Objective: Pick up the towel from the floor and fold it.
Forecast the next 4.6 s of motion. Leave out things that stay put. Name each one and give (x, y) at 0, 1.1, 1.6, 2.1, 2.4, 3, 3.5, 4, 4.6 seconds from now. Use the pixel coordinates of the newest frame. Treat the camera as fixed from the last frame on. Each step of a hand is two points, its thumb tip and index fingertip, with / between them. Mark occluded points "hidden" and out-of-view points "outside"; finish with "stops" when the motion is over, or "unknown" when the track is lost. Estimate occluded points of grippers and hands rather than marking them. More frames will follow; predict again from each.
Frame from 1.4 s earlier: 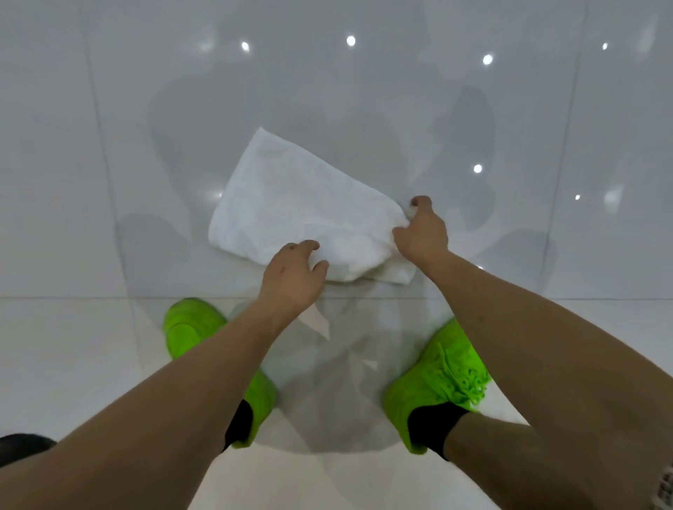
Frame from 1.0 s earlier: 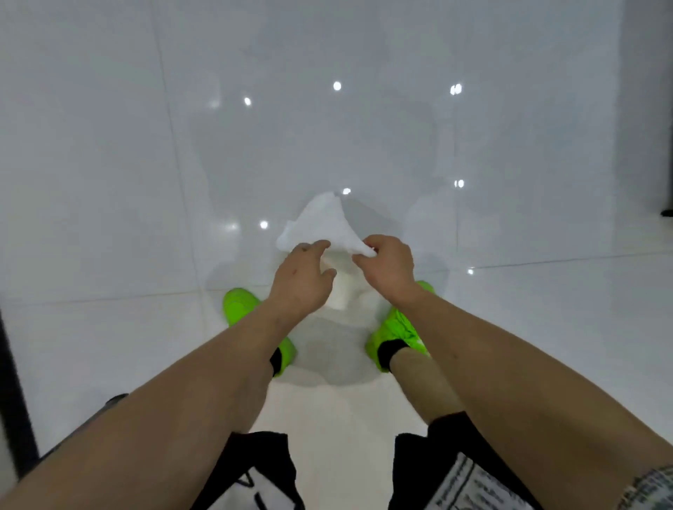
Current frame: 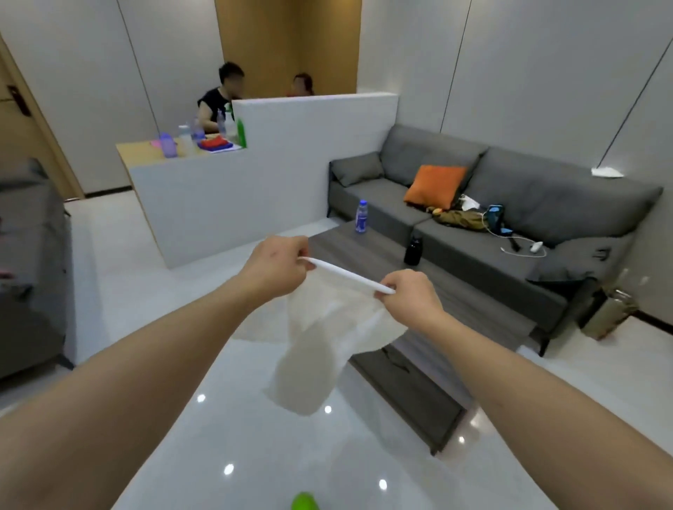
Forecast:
white towel: (319, 328) (395, 182) (438, 203) (432, 187) (378, 163) (384, 130) (442, 207) (500, 281) (470, 239)
left hand: (309, 260)/(300, 265) (399, 169)/(381, 155) (413, 151)/(409, 168) (418, 161)/(407, 152) (346, 145)/(345, 145) (343, 113)/(341, 114) (412, 225)/(415, 226) (476, 307)/(469, 308) (415, 217)/(413, 219)
right hand: (381, 292)/(377, 298) (392, 141)/(392, 147) (431, 170)/(417, 143) (409, 129)/(411, 136) (385, 105)/(381, 108) (408, 107)/(405, 108) (464, 210)/(459, 211) (523, 278)/(528, 279) (463, 202)/(466, 206)

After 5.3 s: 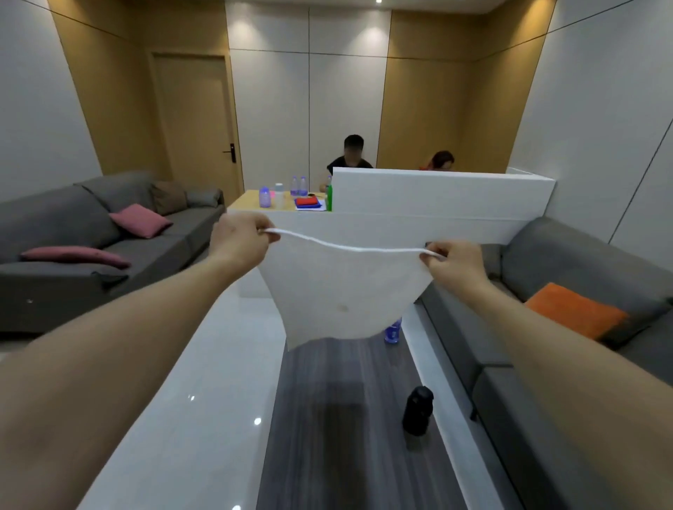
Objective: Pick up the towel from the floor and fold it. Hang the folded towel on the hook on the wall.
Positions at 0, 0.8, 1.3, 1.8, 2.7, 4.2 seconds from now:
white towel: (342, 292) outside outside outside outside hidden
left hand: (277, 231)/(276, 230) outside outside outside outside unknown
right hand: (424, 255)/(424, 262) outside outside outside (285, 502)/(284, 509) unknown

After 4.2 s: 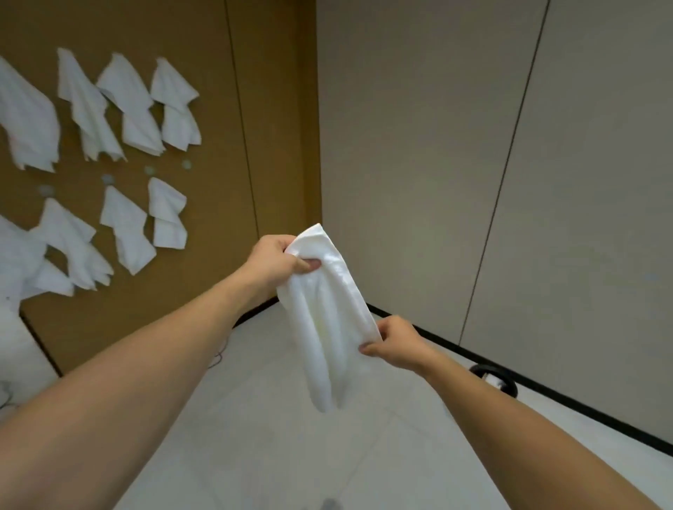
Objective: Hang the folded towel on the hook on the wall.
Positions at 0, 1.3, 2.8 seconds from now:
white towel: (328, 315) (218, 224) (194, 188)
left hand: (319, 266)/(314, 259) (213, 188)/(214, 184) (175, 176)/(174, 172)
right hand: (363, 351)/(367, 351) (209, 194)/(213, 199) (194, 168)/(194, 167)

